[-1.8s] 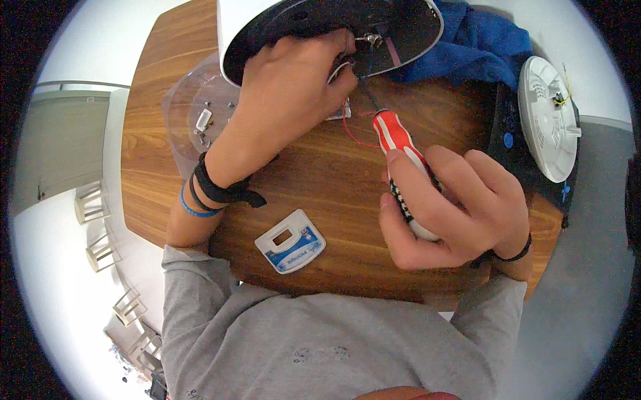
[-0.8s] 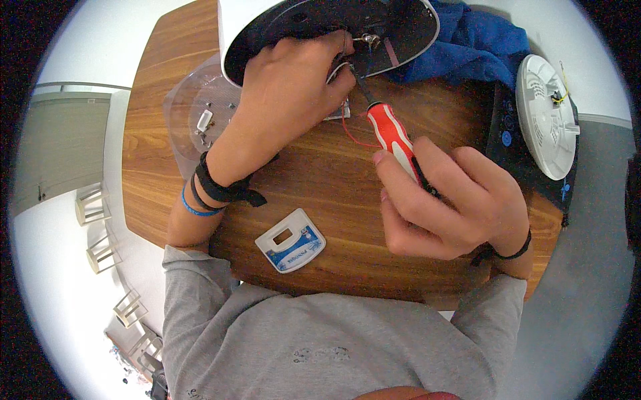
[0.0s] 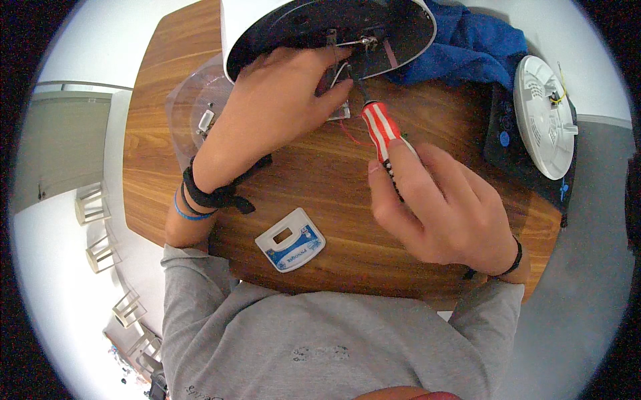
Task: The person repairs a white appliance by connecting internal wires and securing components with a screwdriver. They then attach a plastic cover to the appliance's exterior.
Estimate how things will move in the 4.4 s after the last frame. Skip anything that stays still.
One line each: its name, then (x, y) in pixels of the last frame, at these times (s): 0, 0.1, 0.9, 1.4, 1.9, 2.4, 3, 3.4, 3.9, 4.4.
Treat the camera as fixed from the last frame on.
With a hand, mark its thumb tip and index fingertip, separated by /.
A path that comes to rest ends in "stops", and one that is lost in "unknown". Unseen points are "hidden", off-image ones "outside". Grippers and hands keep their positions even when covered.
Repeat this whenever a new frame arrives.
stars-and-stripes screwdriver: (381, 124) (381, 127) (379, 135) (394, 148) (399, 169) stops
white rice cooker body: (329, 26) (330, 26) (328, 28) (329, 27) (328, 27) (333, 25) (333, 25) (347, 29) (343, 27) (350, 29)
red wire with small green board: (355, 140) (355, 140) (355, 140) (355, 140) (355, 140) (362, 132) (366, 126) (383, 125) (387, 117) (391, 118)
white wire: (338, 73) (338, 73) (338, 73) (338, 73) (338, 73) (338, 73) (343, 70) (356, 74) (361, 78) (368, 102)
left hand: (346, 86)/(340, 53) (348, 86)/(341, 54) (341, 84)/(341, 57) (341, 85)/(341, 53) (346, 93)/(345, 56) (346, 89)/(347, 51) (346, 83)/(340, 52) (357, 87)/(351, 64) (352, 95)/(362, 61) (329, 70)/(359, 62)
right hand: (395, 177)/(387, 172) (396, 175)/(389, 168) (397, 167)/(411, 165) (417, 167)/(416, 146) (418, 177)/(416, 148) (366, 79)/(364, 64) (362, 65)/(361, 67) (376, 68)/(370, 67) (380, 72)/(375, 66) (377, 75)/(380, 72)

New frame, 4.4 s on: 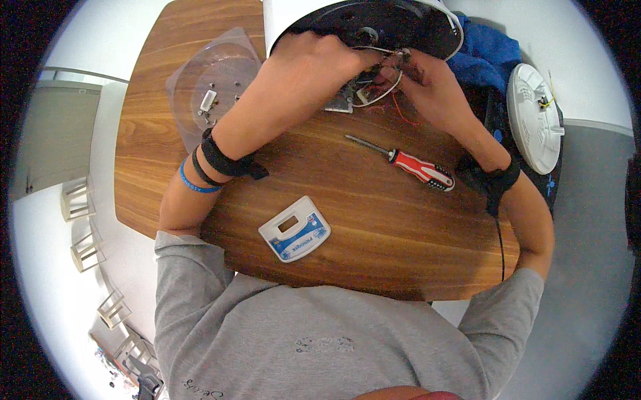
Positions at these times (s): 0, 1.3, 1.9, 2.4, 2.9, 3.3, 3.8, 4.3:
red wire with small green board: (400, 112) (390, 108) (381, 105) (379, 107) stops
white wire: (385, 95) (384, 108) (375, 107) (375, 100) (379, 102) (378, 101) (367, 81) (372, 75)
left hand: (342, 64)/(369, 59) (338, 67)/(366, 62) (341, 66)/(362, 61) (345, 64)/(371, 55) (352, 67)/(370, 55) (359, 76)/(375, 57) (361, 74)/(370, 54) (380, 89)/(376, 59)
right hand: (383, 73)/(385, 71) (412, 91)/(408, 81) (390, 87)/(379, 75) (379, 82)/(385, 73) (371, 80)/(381, 72) (373, 77)/(381, 70) (379, 72)/(382, 65) (381, 72)/(385, 65)

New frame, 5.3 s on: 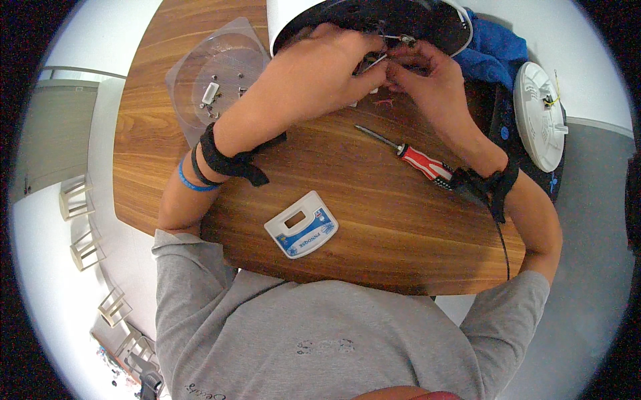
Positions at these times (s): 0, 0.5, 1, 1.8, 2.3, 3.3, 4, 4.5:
white wire: (376, 63) hidden hidden hidden hidden (371, 75) (364, 77) (364, 74)
left hand: (385, 67)/(378, 46) (384, 59)/(374, 48) (388, 59)/(378, 49) (386, 58)/(376, 50) (383, 55)/(374, 45) (377, 60)/(369, 47) (367, 63)/(371, 47) (355, 56)/(362, 50)
right hand: (385, 66)/(389, 59) (385, 69)/(387, 59) (384, 68)/(387, 61) (383, 74)/(387, 63) (384, 74)/(387, 65) (382, 67)/(381, 61) (376, 66)/(375, 61) (376, 64)/(376, 55)

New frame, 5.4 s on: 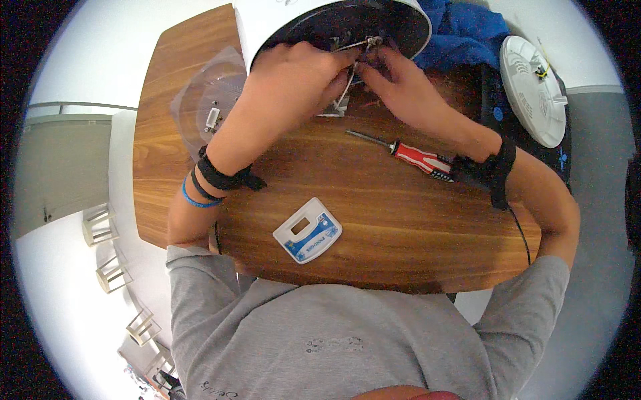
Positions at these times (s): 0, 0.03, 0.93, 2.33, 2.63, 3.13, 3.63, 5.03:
white rice cooker body: (334, 28) (333, 27) (349, 32) (360, 41) (360, 44) (353, 43) (354, 43) (349, 47)
red wire with small green board: (373, 103) (372, 103) hidden hidden hidden hidden hidden (433, 143)
white wire: (347, 88) (346, 89) (405, 110) (402, 128) (403, 128) (405, 122) (402, 121) (403, 131)
left hand: (338, 72)/(351, 58) (338, 73)/(351, 58) (388, 76)/(394, 51) (381, 92)/(387, 74) (387, 92)/(389, 76) (391, 87)/(390, 69) (390, 88)/(390, 68) (383, 87)/(378, 75)
right hand: (358, 70)/(353, 66) (358, 70)/(355, 66) (401, 72)/(408, 74) (407, 90)/(414, 71) (408, 91)/(413, 70) (421, 85)/(424, 65) (417, 89)/(423, 70) (417, 101)/(408, 83)

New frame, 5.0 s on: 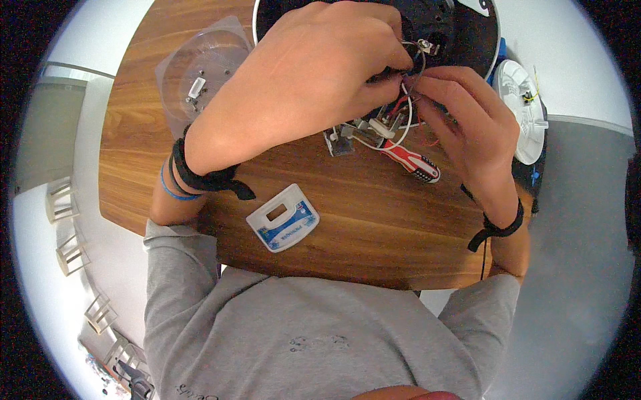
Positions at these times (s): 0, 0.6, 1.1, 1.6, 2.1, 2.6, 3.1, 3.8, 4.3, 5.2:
red wire with small green board: (431, 143) (433, 141) (433, 145) (438, 143) (443, 141) (448, 134) (443, 145) (424, 159) (416, 156) (396, 160)
white wire: (408, 127) (403, 127) (398, 132) (392, 127) (410, 122) (410, 118) (411, 120) (410, 120) (408, 126) (400, 127)
left hand: (402, 83)/(397, 70) (404, 85)/(399, 71) (405, 85)/(399, 73) (397, 84)/(398, 67) (402, 74)/(406, 58) (402, 68)/(405, 53) (402, 71)/(403, 58) (405, 73)/(402, 60) (405, 79)/(406, 64) (399, 80)/(401, 63)
right hand: (421, 102)/(418, 84) (425, 107)/(414, 88) (422, 111)/(413, 90) (409, 103)/(408, 82) (419, 95)/(417, 75) (423, 86)/(419, 68) (426, 79)/(426, 64) (420, 85)/(423, 67) (418, 90)/(423, 74) (461, 95)/(475, 89)

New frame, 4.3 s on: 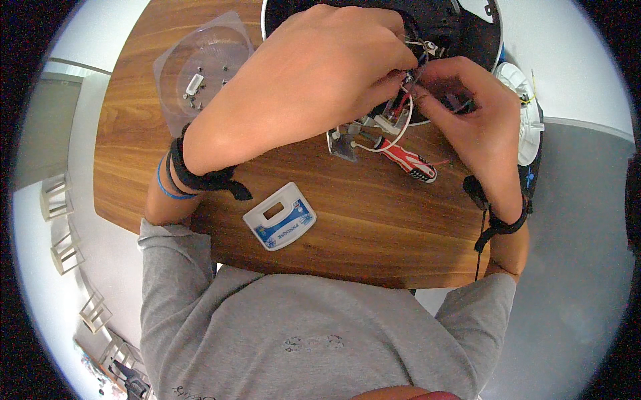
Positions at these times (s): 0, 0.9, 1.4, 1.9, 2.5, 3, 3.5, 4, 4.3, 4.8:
stars-and-stripes screwdriver: (393, 151) (393, 151) (393, 151) (432, 140) (536, 207) (506, 178) (474, 161) (474, 156) (467, 151) (448, 151)
white rice cooker body: (383, 38) (380, 39) (386, 51) (391, 43) (393, 37) (393, 40) stops
red wire with small green board: (413, 157) (393, 160) (393, 160) (409, 150) (384, 152) stops
white wire: (406, 127) (398, 128) (396, 138) (392, 123) (400, 119) (397, 124) stops
left hand: (403, 81)/(405, 66) (397, 81)/(400, 64) (396, 97)/(406, 79) (398, 85)/(406, 70) (405, 75)/(409, 58) (402, 82)/(409, 65) (392, 82)/(396, 68) (397, 84)/(391, 74) (394, 86)/(390, 76) (393, 91)/(382, 85)
right hand: (415, 92)/(421, 76) (458, 97)/(472, 91) (428, 183)/(434, 152) (458, 169)/(463, 136) (513, 258)/(547, 218) (499, 308)/(501, 184) (482, 304)/(471, 156) (482, 299)/(474, 145) (483, 291)/(493, 169) (454, 287)/(456, 311)

